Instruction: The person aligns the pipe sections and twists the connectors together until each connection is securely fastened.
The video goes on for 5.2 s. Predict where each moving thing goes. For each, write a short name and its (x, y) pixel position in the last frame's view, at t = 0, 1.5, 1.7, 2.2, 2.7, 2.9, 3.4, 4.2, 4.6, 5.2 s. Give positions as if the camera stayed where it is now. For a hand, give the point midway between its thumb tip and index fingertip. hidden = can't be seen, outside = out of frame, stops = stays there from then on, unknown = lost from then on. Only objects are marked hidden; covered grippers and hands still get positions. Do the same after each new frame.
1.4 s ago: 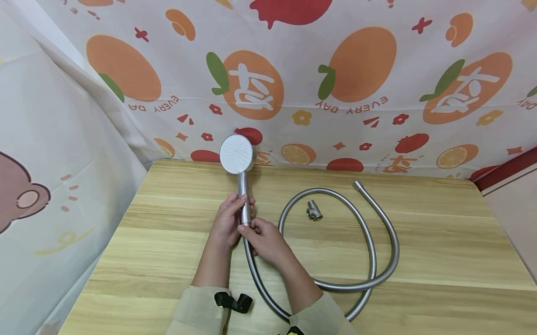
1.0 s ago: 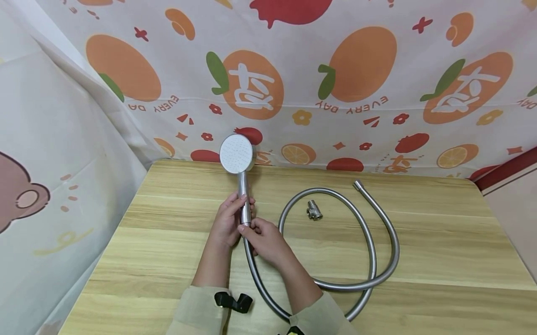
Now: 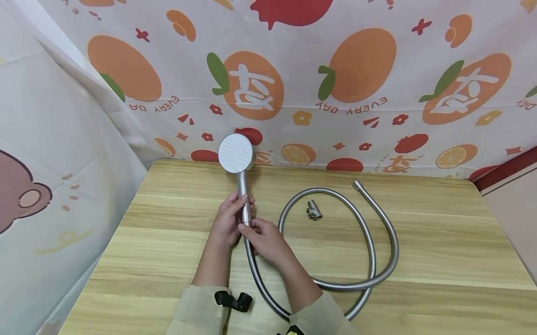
chrome handheld shower head: (240, 173) (241, 171) (243, 170) (240, 173) (243, 176) (241, 179) (245, 183) (247, 186) (250, 190) (249, 190)
left hand: (234, 193) (234, 192) (235, 192) (235, 192) (237, 195) (233, 194) (233, 195) (237, 200) (238, 200) (299, 210)
right hand: (227, 229) (229, 229) (228, 229) (228, 222) (230, 219) (234, 217) (311, 189) (360, 194) (359, 201) (360, 189)

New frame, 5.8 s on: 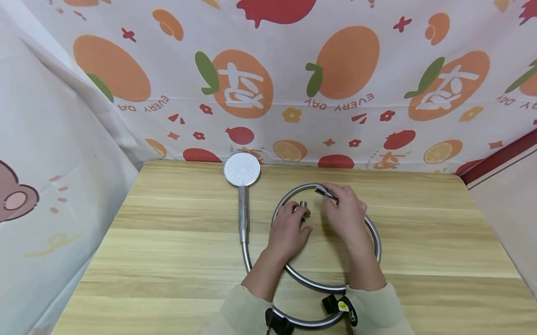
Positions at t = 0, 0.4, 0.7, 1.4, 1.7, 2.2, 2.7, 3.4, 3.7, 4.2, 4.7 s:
small metal valve fitting: (304, 209) (302, 215) (292, 205) (292, 202) (291, 201) (288, 200) (287, 200) (287, 200) (287, 200) (287, 201) (288, 205)
left hand: (296, 221) (290, 214) (279, 203) (278, 199) (277, 198) (274, 192) (277, 195) (277, 194) (278, 196) (279, 198) (284, 202)
right hand: (309, 191) (305, 195) (302, 201) (297, 205) (297, 205) (293, 208) stops

